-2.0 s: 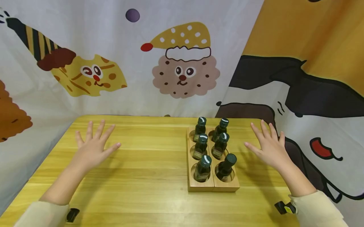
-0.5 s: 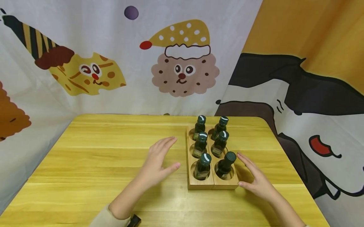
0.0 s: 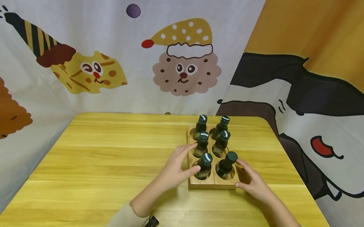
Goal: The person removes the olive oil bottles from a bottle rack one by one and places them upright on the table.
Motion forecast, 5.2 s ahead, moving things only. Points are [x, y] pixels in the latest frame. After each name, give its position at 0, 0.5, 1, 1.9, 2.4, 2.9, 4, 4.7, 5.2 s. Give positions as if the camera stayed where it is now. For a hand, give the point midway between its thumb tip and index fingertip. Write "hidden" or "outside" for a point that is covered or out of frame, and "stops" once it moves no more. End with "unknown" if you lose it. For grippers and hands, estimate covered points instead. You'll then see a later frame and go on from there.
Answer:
small dark green olive oil bottle: [204, 166] [204, 166] [205, 166] [205, 168] [201, 161] [187, 146] [176, 126] stops
left hand: [199, 156] [206, 156] [210, 159] [212, 162] [205, 153] [190, 134] [177, 113] stops

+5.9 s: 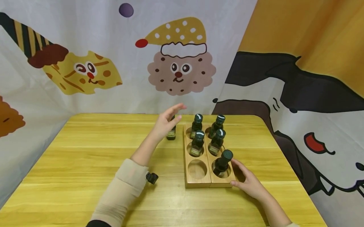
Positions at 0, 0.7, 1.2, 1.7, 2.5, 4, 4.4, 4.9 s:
small dark green olive oil bottle: [197, 144] [197, 144] [197, 144] [197, 144] [191, 136] [155, 125] [154, 123] [156, 126]
left hand: [183, 110] [202, 131] [204, 134] [204, 134] [196, 124] [156, 111] [156, 110] [158, 113]

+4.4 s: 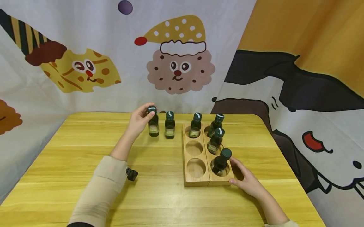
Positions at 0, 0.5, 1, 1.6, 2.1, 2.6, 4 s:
left hand: [155, 108] [157, 111] [156, 113] [157, 111] [167, 106] [188, 112] [200, 115]

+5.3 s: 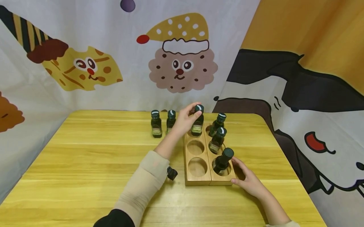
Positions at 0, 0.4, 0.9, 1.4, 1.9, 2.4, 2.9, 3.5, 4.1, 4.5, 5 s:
small dark green olive oil bottle: [198, 120] [192, 120] [182, 122] [163, 125] [148, 127] [139, 125] [138, 121] [140, 124] stops
left hand: [203, 107] [198, 105] [186, 107] [166, 110] [148, 111] [138, 110] [136, 106] [139, 111] [139, 112] [139, 112] [138, 106]

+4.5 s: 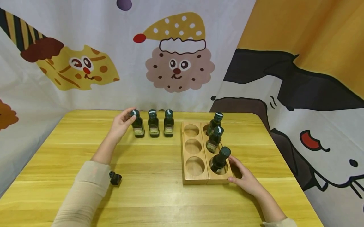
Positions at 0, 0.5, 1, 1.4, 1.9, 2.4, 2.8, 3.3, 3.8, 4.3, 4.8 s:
small dark green olive oil bottle: [220, 160] [220, 160] [220, 160] [220, 160] [220, 160] [220, 160] [221, 160] [221, 160] [222, 159] [220, 156] [215, 148]
left hand: [136, 111] [135, 105] [150, 110] [175, 123] [211, 142] [225, 149] [230, 152] [230, 152] [230, 151] [230, 145] [225, 136]

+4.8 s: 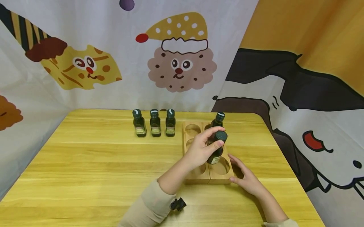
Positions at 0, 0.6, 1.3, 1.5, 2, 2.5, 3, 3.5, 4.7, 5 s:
small dark green olive oil bottle: [217, 148] [196, 138] [178, 133] [176, 134] [172, 136] stops
left hand: [227, 136] [205, 124] [184, 120] [180, 121] [175, 125] [173, 126] [173, 127] [176, 121] [220, 128] [222, 129]

